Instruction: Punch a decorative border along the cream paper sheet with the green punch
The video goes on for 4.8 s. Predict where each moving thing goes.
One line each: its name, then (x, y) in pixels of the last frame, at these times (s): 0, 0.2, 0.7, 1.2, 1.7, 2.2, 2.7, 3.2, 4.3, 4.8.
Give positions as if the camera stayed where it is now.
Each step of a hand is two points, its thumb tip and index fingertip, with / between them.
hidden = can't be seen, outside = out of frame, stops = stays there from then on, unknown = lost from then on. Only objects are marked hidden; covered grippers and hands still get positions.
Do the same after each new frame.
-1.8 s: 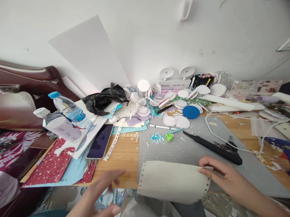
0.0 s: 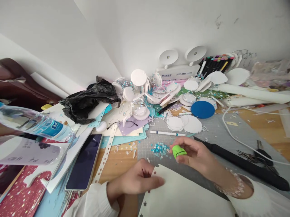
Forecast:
cream paper sheet with punched edges: (181, 198) (183, 198) (184, 197) (182, 200) (182, 202) (182, 202) (182, 203) (183, 205) (181, 202) (181, 199)
small green craft punch: (179, 152) (183, 148) (176, 157) (173, 166) (170, 169) (170, 169) (170, 168) (170, 168) (169, 164) (170, 163)
left hand: (167, 181)/(149, 187) (167, 173)/(150, 184) (167, 169)/(151, 180) (166, 172)/(154, 182) (167, 178)/(155, 183) (165, 175)/(155, 182) (165, 174)/(153, 181) (170, 186)/(168, 168) (166, 173)/(157, 182) (165, 170)/(163, 177)
right hand: (174, 156)/(174, 150) (176, 151)/(176, 147) (177, 154)/(169, 154) (171, 177)/(163, 161) (169, 182)/(160, 163) (169, 184)/(163, 167) (168, 179)/(166, 171) (168, 175)/(167, 172) (168, 173)/(164, 165) (167, 176)/(158, 155)

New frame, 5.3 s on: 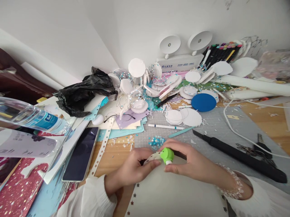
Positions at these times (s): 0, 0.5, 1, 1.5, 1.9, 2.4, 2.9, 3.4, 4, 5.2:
cream paper sheet with punched edges: (176, 190) (175, 190) (178, 193) (178, 197) (175, 194) (172, 190) (171, 194) (171, 191) (168, 188) (171, 203)
small green craft punch: (167, 156) (167, 157) (168, 159) (163, 166) (164, 158) (167, 158) (164, 163) (164, 156) (168, 154) (166, 157)
left hand: (161, 161)/(157, 169) (161, 162)/(155, 171) (165, 176)/(160, 165) (171, 184)/(156, 172) (162, 168)/(155, 172) (157, 161)/(152, 169) (168, 183)/(167, 151) (163, 166)/(164, 148) (153, 151)/(158, 152) (169, 174)/(154, 160)
right hand: (163, 169)/(159, 154) (165, 171)/(161, 155) (166, 166)/(164, 161) (165, 171)/(162, 169) (163, 165)/(161, 159) (165, 164)/(163, 157) (165, 169)/(162, 165) (163, 164)/(162, 158) (166, 159)/(165, 154) (166, 162)/(166, 159)

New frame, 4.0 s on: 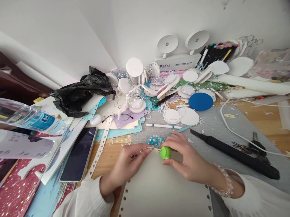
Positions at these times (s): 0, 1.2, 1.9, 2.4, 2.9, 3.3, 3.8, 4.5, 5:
cream paper sheet with punched edges: (165, 187) (169, 203) (160, 198) (164, 200) (162, 198) (155, 198) (156, 199) (153, 199) (152, 197)
small green craft punch: (165, 153) (163, 157) (164, 153) (166, 155) (163, 156) (164, 156) (166, 156) (162, 157) (161, 158)
left hand: (150, 150)/(155, 151) (166, 173)/(151, 160) (152, 160)/(146, 158) (170, 165)/(158, 156) (151, 156)/(143, 161) (146, 156)/(140, 162) (172, 164)/(158, 157) (149, 157)/(142, 163) (147, 160)/(141, 163)
right hand: (164, 159)/(163, 153) (163, 162)/(163, 158) (163, 158)/(162, 153) (167, 158)/(169, 160) (162, 163)/(160, 156) (163, 160)/(161, 155) (167, 159)/(169, 160) (160, 165)/(158, 156) (161, 166)/(156, 155)

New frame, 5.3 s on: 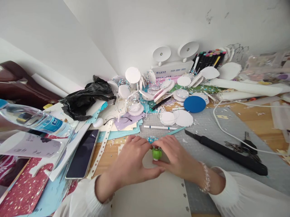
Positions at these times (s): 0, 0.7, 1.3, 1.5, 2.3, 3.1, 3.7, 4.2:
cream paper sheet with punched edges: (150, 189) (146, 182) (148, 180) stops
small green craft punch: (157, 154) (150, 160) stops
teal tweezers: (175, 131) (164, 133) (161, 130) (162, 131) (169, 134) (163, 155) (173, 133) (168, 133)
left hand: (160, 166)/(153, 153) (152, 163)/(151, 155) (150, 160)/(151, 154) (149, 159)/(151, 154) (149, 161)/(151, 155) (150, 162)/(150, 155) stops
right hand: (154, 159)/(152, 149) (170, 135)/(168, 137) (170, 139)/(171, 139) (171, 140)/(171, 141) (168, 136)/(167, 134) (161, 162)/(155, 160) (167, 139)/(167, 136) (165, 138)/(163, 135)

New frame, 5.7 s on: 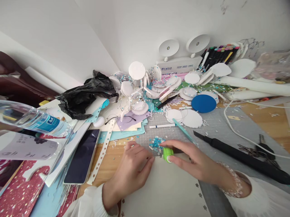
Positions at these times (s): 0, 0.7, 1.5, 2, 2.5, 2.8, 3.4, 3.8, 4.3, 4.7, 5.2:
cream paper sheet with punched edges: (161, 192) (158, 193) (158, 193) (159, 200) (165, 214) (164, 214) (156, 208) (154, 210) (154, 209) (151, 207) (148, 206)
small green craft punch: (168, 154) (170, 159) (170, 160) (168, 161) (169, 163) (169, 162) (169, 158) (169, 161) (169, 161) (166, 163) (169, 161)
left hand: (150, 157)/(153, 163) (150, 157)/(152, 166) (150, 160)/(153, 166) (165, 172)/(159, 157) (181, 184)/(162, 167) (179, 181)/(163, 168) (155, 162)/(152, 164) (174, 181)/(162, 161) (176, 180)/(162, 163) (156, 168)/(151, 170) (152, 166)/(147, 168)
right hand: (170, 157)/(162, 147) (167, 173)/(162, 157) (166, 175)/(165, 162) (165, 170)/(168, 166) (169, 169)/(167, 166) (169, 169)/(168, 167) (166, 168)/(164, 156) (169, 167)/(170, 164) (168, 167)/(169, 165) (164, 176)/(161, 161) (167, 173)/(165, 162)

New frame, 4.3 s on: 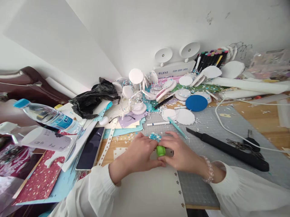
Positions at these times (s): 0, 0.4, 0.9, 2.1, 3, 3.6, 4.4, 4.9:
cream paper sheet with punched edges: (146, 186) (144, 185) (141, 184) (151, 182) (149, 171) (148, 168) stops
small green craft punch: (161, 151) (159, 153) (161, 152) (161, 144) (158, 142) (152, 138) (154, 141) (154, 141)
teal tweezers: (178, 128) (178, 128) (178, 128) (178, 128) (178, 128) (174, 126) (177, 139) (176, 141)
left hand: (166, 167)/(155, 153) (150, 158)/(145, 159) (147, 156)/(142, 157) (155, 155)/(150, 153) (163, 148)/(156, 142) (151, 142)/(152, 133) (153, 144)/(153, 136) (152, 143)/(153, 136)
right hand: (161, 157)/(160, 155) (157, 164)/(155, 152) (159, 162)/(158, 152) (158, 151)/(162, 149) (159, 145)/(151, 137) (176, 129)/(173, 127) (165, 140)/(170, 140) (164, 142)/(168, 142)

